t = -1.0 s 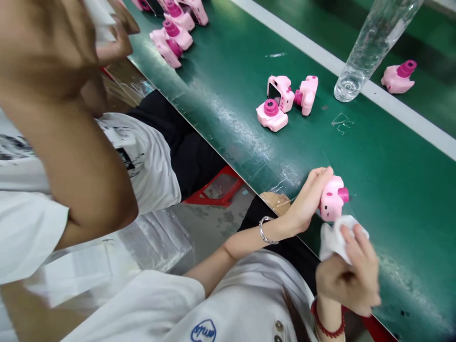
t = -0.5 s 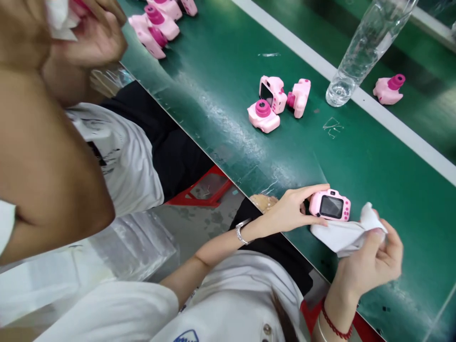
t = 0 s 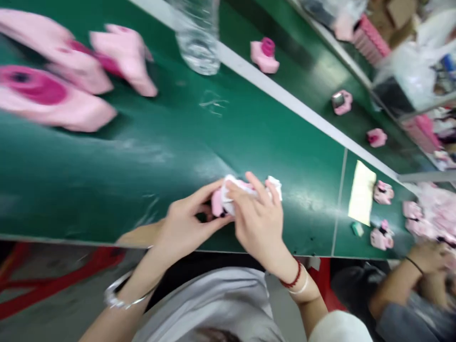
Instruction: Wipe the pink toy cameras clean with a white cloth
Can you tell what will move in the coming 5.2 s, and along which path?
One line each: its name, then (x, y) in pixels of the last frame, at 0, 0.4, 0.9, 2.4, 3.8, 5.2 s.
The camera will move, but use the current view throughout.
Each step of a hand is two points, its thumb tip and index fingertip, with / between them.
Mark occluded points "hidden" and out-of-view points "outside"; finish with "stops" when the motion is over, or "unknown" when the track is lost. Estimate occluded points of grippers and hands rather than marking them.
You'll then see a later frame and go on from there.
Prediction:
pink toy camera: (222, 200) (233, 201) (246, 198) (242, 198) (199, 190) (200, 190)
white cloth: (246, 193) (254, 195) (274, 193) (266, 208) (241, 219) (234, 217)
left hand: (236, 212)/(231, 184) (238, 214)/(234, 185) (245, 215)/(242, 178) (242, 214)/(243, 179) (207, 234)/(166, 147) (224, 223)/(184, 150)
right hand: (240, 204)/(223, 197) (247, 202)/(234, 199) (285, 187)/(281, 179) (272, 193)/(269, 189) (221, 211)/(212, 200) (215, 211)/(208, 192)

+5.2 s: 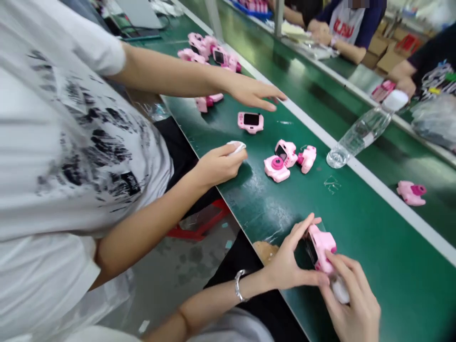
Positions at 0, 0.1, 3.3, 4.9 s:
pink toy camera: (321, 249) (333, 242) (437, 200) hidden
white cloth: (341, 289) (349, 278) (354, 289) hidden
clear plastic bottle with white cap: (365, 131) (365, 131) (327, 100) (290, 146)
left hand: (333, 289)/(315, 215) (331, 282)/(312, 213) (325, 120)/(326, 89) unknown
right hand: (324, 272)/(327, 254) (336, 260)/(342, 244) (374, 274)/(366, 255) unknown

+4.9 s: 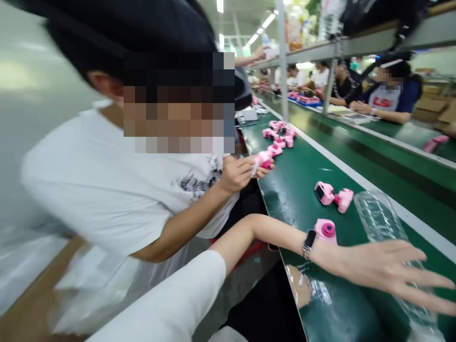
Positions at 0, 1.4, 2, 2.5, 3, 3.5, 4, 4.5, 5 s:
white cloth: hidden hidden hidden hidden hidden outside (338, 341) (354, 332) outside
pink toy camera: (326, 233) (326, 233) (336, 265) (316, 252) (324, 271) (334, 279) (337, 281) (363, 310) (363, 291)

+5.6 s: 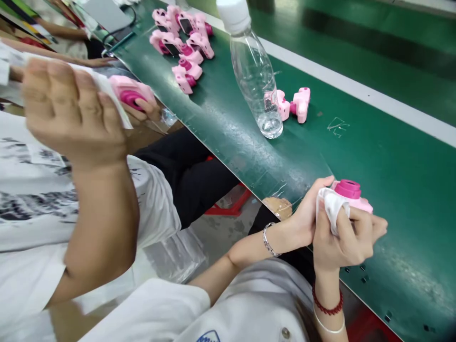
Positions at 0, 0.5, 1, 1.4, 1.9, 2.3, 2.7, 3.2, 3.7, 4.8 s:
white cloth: (332, 206) (432, 255) hidden outside outside outside (446, 277) (437, 232) outside (420, 263)
pink toy camera: (351, 198) (361, 208) outside (437, 261) outside (455, 275) (439, 217) (425, 193) (407, 217) (397, 220)
left hand: (331, 177)/(362, 190) (393, 174)/(362, 168) unknown
right hand: (323, 198)/(327, 206) outside/(439, 244) unknown

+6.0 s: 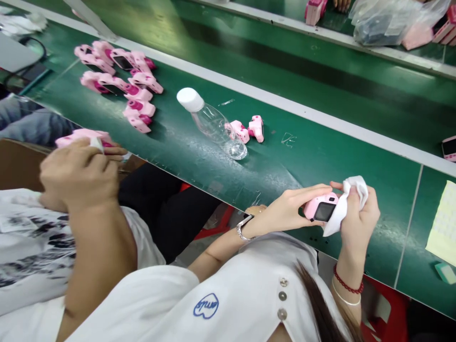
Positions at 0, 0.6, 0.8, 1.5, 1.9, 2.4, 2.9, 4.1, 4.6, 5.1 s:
white cloth: (347, 202) (337, 204) (340, 204) (354, 194) (347, 193) (344, 196) (342, 198) (367, 126) hidden hidden
pink toy camera: (322, 208) (316, 209) (316, 207) (325, 211) (328, 212) (325, 207) (323, 207) (364, 100) (374, 101) (374, 101)
pink toy camera: (256, 128) (256, 128) (256, 128) (256, 128) (256, 128) (256, 128) (256, 128) (256, 128) (251, 115) (302, 173)
left hand: (328, 229)/(338, 191) (329, 230)/(339, 191) (328, 231)/(336, 190) (329, 234)/(333, 190) (331, 242)/(329, 192) (333, 235)/(325, 190) (331, 233)/(322, 190) (276, 164)/(272, 146) (268, 136)/(264, 113) (305, 184)/(292, 172)
right hand: (350, 189)/(345, 188) (326, 198)/(327, 195) (330, 196)/(336, 203) (345, 190)/(346, 190) (342, 193)/(341, 185) (341, 193)/(338, 185) (336, 193)/(333, 189) (371, 98)/(377, 105) unknown

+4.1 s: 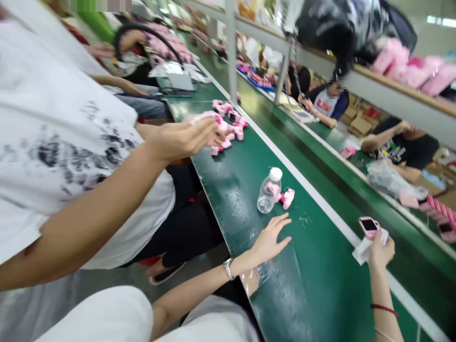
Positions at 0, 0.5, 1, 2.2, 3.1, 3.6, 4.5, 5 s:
white cloth: (369, 247) hidden hidden (343, 340) outside (322, 311) (346, 300) (353, 341)
pink toy camera: (370, 227) (377, 233) stops
pink toy camera: (288, 198) (288, 192) (307, 261) (304, 287) (324, 297) (330, 293) (323, 284) (323, 283)
left hand: (290, 239)/(293, 223) (291, 211)/(297, 195) (305, 275)/(296, 253) (307, 275)/(319, 290) (323, 269)/(336, 297) (323, 264)/(334, 290) (320, 264)/(331, 279) (314, 262)/(334, 280)

